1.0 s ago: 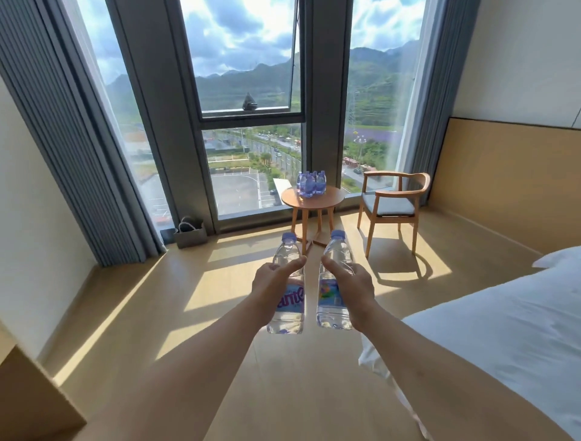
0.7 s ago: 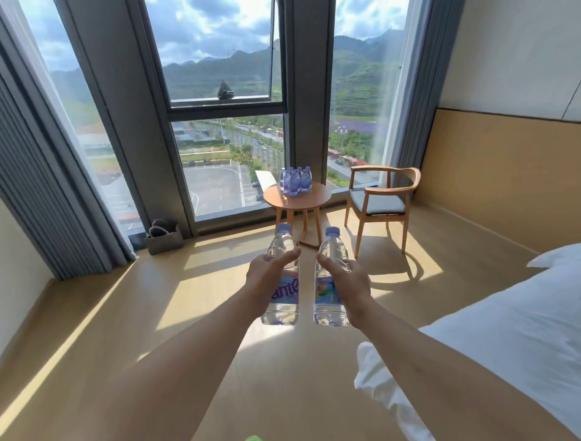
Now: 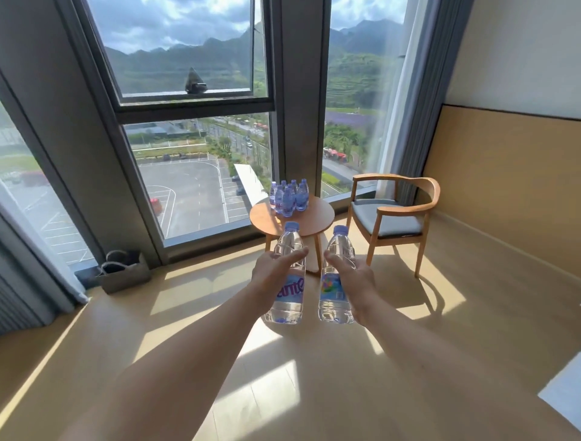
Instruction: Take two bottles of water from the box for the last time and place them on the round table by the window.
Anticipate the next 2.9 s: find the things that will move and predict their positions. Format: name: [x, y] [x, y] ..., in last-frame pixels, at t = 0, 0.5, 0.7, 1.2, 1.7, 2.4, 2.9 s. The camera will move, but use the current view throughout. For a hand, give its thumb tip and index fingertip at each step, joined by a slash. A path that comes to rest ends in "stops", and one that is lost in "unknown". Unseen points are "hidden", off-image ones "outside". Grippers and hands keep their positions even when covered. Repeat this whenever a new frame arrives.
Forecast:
clear water bottle with blue cap: [287, 275] [289, 209] [290, 199] [283, 184] [285, 186] [290, 201] [292, 201]
clear water bottle with blue cap: [337, 276] [320, 210] [317, 200] [302, 184] [300, 190] stops
left hand: [309, 248]/[296, 256] [302, 191]/[294, 200] [302, 181]/[292, 192] [289, 168]/[287, 178] [292, 184]/[286, 180] [293, 201]/[290, 200] [294, 202]/[291, 199]
right hand: [326, 251]/[334, 258] [311, 194]/[316, 202] [310, 186]/[315, 192] [296, 173]/[299, 178] [296, 191]/[300, 187] [300, 197]/[298, 193] [296, 194]/[298, 192]

